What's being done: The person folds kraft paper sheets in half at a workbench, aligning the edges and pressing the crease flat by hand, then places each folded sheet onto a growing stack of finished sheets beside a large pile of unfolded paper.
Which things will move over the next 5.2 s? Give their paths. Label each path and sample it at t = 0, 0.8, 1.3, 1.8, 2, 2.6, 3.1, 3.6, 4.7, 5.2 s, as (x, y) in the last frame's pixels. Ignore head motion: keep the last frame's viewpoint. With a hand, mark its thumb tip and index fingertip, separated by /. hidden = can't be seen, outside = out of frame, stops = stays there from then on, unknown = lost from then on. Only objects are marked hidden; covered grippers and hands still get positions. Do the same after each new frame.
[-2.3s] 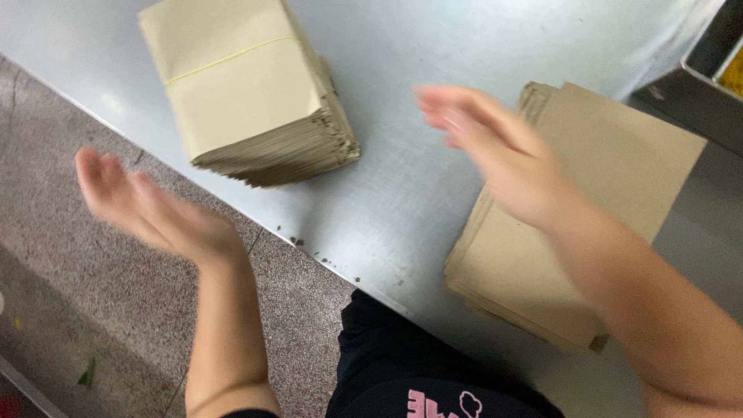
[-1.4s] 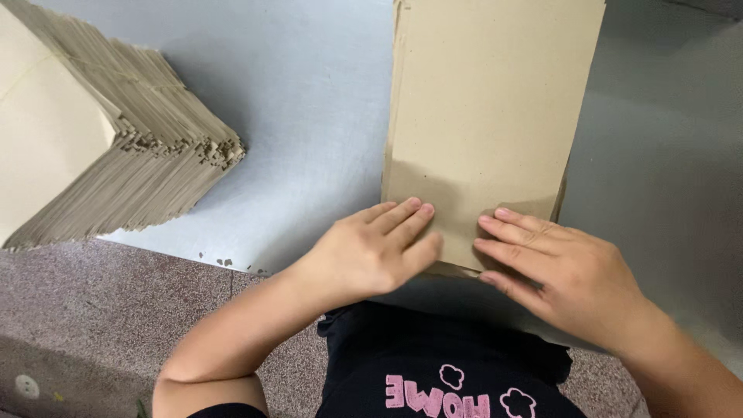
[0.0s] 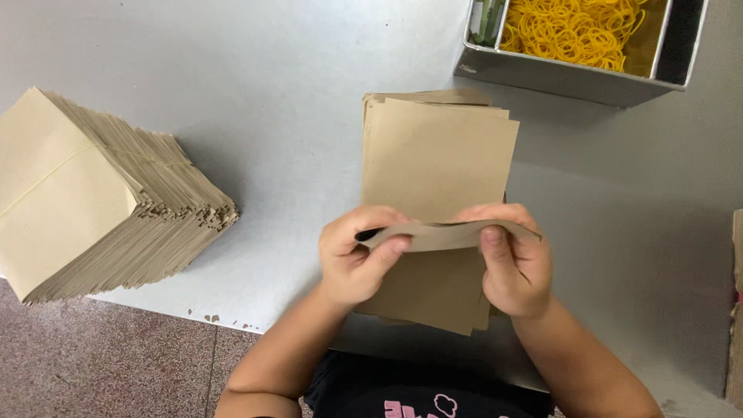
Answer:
kraft paper sheet: (447, 236) (437, 306) (324, 202) (313, 201) (313, 201) (313, 201) (313, 201) (313, 201) (313, 201) hidden
kraft paper sheet: (439, 192) (439, 192) (439, 192) (439, 192) (439, 192) (434, 203) (388, 246) (449, 279) (434, 336) (301, 206)
left hand: (405, 242)/(400, 225) (377, 336)/(353, 346) (287, 224)/(262, 243) (386, 312)/(388, 290) (377, 309)/(393, 289) (356, 308)/(386, 287) (414, 301)/(391, 230) (438, 296)/(444, 249) (417, 359)/(425, 319) (300, 210)/(255, 170)
right hand: (490, 231)/(474, 223) (503, 239)/(514, 246) (434, 335)/(434, 297) (438, 331)/(432, 296) (442, 336)/(432, 294) (444, 326)/(434, 291) (462, 322)/(462, 312) (502, 263)/(478, 253) (473, 317)/(489, 283) (430, 316)/(427, 287)

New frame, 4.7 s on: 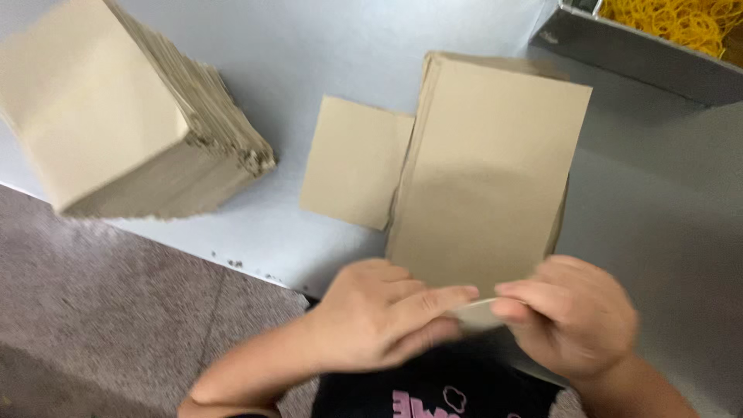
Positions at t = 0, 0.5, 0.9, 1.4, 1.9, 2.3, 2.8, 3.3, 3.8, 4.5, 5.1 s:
kraft paper sheet: (478, 313) (349, 162) stops
kraft paper sheet: (488, 180) (488, 180) (488, 180) (488, 180) (488, 180) (494, 176) (492, 255) (476, 216) (463, 224) (441, 233) (250, 166)
kraft paper sheet: hidden hidden hidden hidden hidden hidden hidden hidden hidden (543, 239) (489, 183)
left hand: (445, 335)/(460, 296) (336, 171)/(298, 120) (416, 289)/(430, 275) (409, 286)/(433, 268) (411, 284)/(410, 275) (422, 270)/(424, 256) (465, 289)/(467, 214) (448, 236)/(447, 210) (436, 236)/(432, 200) (430, 246)/(432, 220) (248, 190)/(236, 168)
right hand: (508, 302)/(529, 271) (456, 296)/(458, 266) (465, 297)/(460, 262) (466, 300)/(460, 266) (465, 298)/(460, 264) (449, 302)/(456, 262) (532, 263)/(548, 249) (537, 237)/(546, 225) (512, 238)/(514, 233) (549, 222)/(561, 236) (463, 276)/(440, 247)

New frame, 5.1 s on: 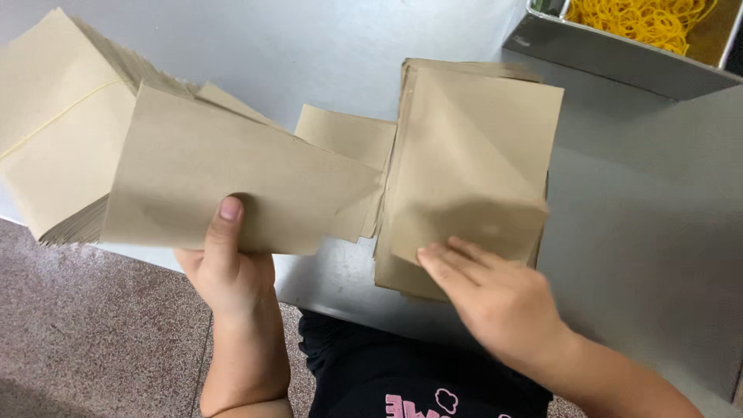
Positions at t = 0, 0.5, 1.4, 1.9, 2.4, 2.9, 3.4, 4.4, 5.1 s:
kraft paper sheet: (232, 180) (447, 220) (490, 339) (439, 295) (329, 169) stops
kraft paper sheet: (470, 186) (477, 181) (477, 181) (477, 181) (477, 181) (477, 181) (477, 181) (481, 177) (473, 255)
left hand: (231, 205)/(218, 182) (410, 234)/(419, 218) (459, 331)/(442, 333) (375, 293)/(373, 269) (327, 201)/(298, 158) (404, 292)/(413, 271) (398, 292)/(411, 273) (426, 271)/(416, 233) (456, 276)/(447, 225)
right hand: (452, 278)/(428, 251) (505, 245)/(536, 174) (518, 288)/(515, 296) (491, 248)/(509, 234) (442, 304)/(445, 261) (450, 300)/(444, 261) (450, 300)/(445, 260) (468, 286)/(454, 257) (514, 258)/(520, 206)

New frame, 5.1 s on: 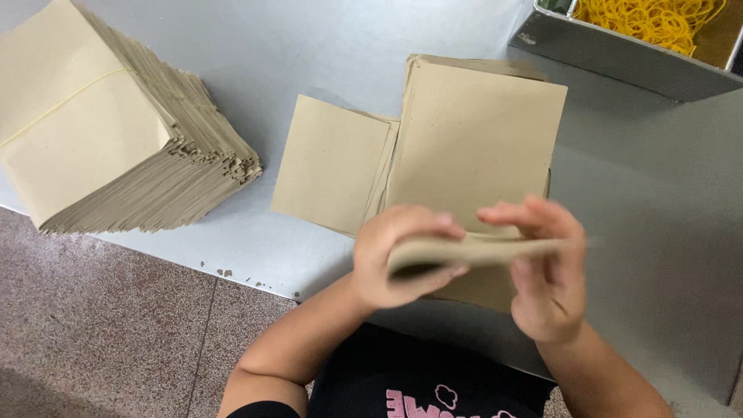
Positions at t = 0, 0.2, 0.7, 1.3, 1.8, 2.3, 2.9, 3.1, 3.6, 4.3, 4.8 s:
kraft paper sheet: (476, 252) (464, 249) (449, 295) (458, 287) (344, 175) (334, 172) stops
kraft paper sheet: (477, 168) (477, 168) (477, 168) (477, 168) (477, 168) (477, 168) (475, 177) (434, 213) (467, 246) (477, 294) (445, 284)
left hand: (457, 273)/(450, 222) (448, 257)/(440, 223) (460, 304)/(439, 296) (411, 285)/(423, 262) (314, 181)/(293, 141) (414, 293)/(431, 261) (414, 263)/(418, 236) (405, 299)/(370, 156) (449, 257)/(437, 221) (442, 293)/(411, 305) (419, 284)/(408, 273)
right hand: (516, 257)/(523, 205) (505, 250)/(495, 236) (464, 278)/(486, 265) (502, 261)/(524, 249) (440, 298)/(444, 257) (454, 284)/(450, 258) (462, 283)/(457, 272) (491, 297)/(488, 292) (515, 242)/(513, 212) (518, 228)/(524, 231) (466, 254)/(474, 248)

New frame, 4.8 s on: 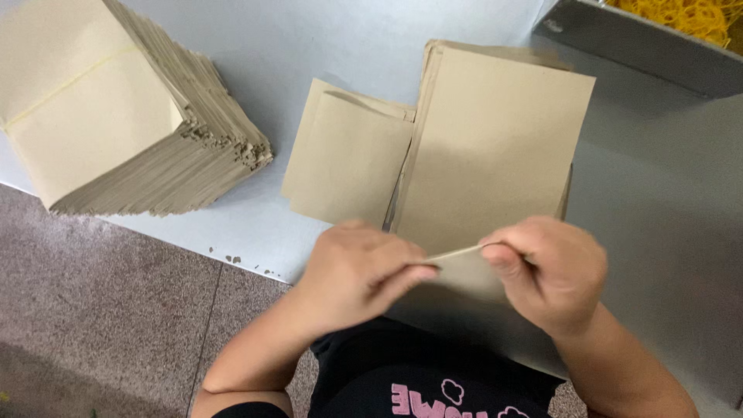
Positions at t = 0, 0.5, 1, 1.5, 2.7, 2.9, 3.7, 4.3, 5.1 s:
kraft paper sheet: (459, 279) (350, 169) stops
kraft paper sheet: (493, 165) (493, 165) (493, 165) (493, 165) (493, 165) (494, 168) (495, 169) (496, 168) (490, 245)
left hand: (429, 277)/(418, 266) (310, 160)/(270, 128) (406, 279)/(418, 259) (407, 282)/(409, 256) (412, 274)/(409, 267) (425, 279)/(408, 265) (404, 281)/(409, 263) (439, 275)/(417, 202) (439, 254)/(437, 223)
right hand: (478, 248)/(487, 242) (446, 290)/(447, 263) (452, 290)/(448, 258) (456, 282)/(457, 270) (444, 290)/(447, 255) (447, 291)/(451, 260) (443, 292)/(444, 264) (482, 267)/(472, 252) (535, 240)/(536, 220)

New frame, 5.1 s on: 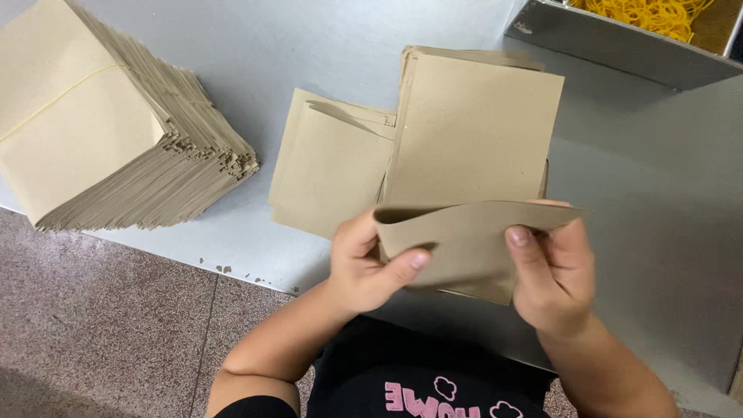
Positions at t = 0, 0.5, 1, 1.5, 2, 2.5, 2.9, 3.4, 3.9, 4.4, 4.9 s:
kraft paper sheet: (470, 242) (448, 285) (433, 325) (365, 181) (328, 174) (328, 174) (328, 174) (328, 174) (328, 174) (328, 174) hidden
kraft paper sheet: (471, 157) (471, 157) (471, 157) (471, 157) (471, 157) (475, 167) (431, 203) (454, 226) (458, 264) (470, 271) (331, 178)
left hand: (425, 254)/(421, 224) (459, 286)/(437, 279) (425, 326)/(394, 330) (289, 209)/(287, 235) (382, 258)/(382, 236) (389, 270)/(395, 259) (412, 277)/(378, 150) (432, 239)/(450, 201) (441, 262)/(438, 257) (384, 266)/(383, 278) (312, 201)/(289, 187)
right hand: (519, 235)/(519, 216) (466, 261)/(468, 255) (429, 326)/(442, 296) (476, 243)/(480, 223) (446, 289)/(439, 255) (447, 286)/(440, 257) (498, 302)/(496, 299) (505, 224)/(493, 196) (484, 252)/(488, 229) (527, 217)/(535, 215) (439, 287)/(435, 252)

